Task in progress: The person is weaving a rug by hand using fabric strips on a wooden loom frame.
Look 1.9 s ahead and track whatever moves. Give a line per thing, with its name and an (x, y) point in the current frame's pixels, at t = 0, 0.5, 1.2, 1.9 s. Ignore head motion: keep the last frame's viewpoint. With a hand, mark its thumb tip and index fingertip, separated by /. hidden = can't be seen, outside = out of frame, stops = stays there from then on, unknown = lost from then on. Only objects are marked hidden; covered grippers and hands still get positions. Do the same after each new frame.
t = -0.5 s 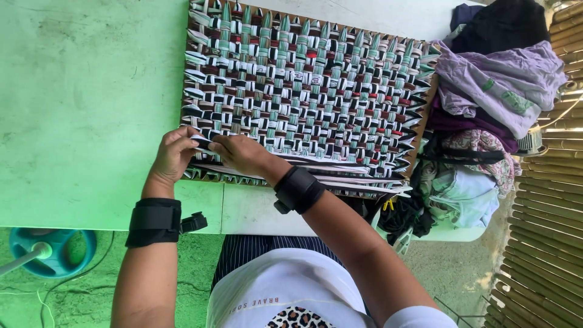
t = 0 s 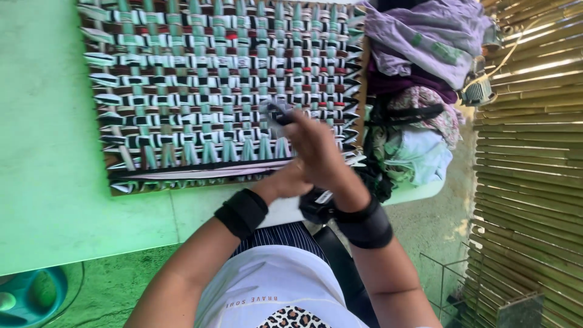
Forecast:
black and white fabric strip: (279, 117) (365, 127) (315, 149) (309, 151)
left hand: (312, 183)/(325, 173) (304, 161)/(307, 154) (309, 154)/(300, 154) (312, 161)/(303, 154)
right hand: (289, 131)/(283, 120) (370, 134)/(364, 141) (326, 145)/(325, 143) (312, 154)/(315, 156)

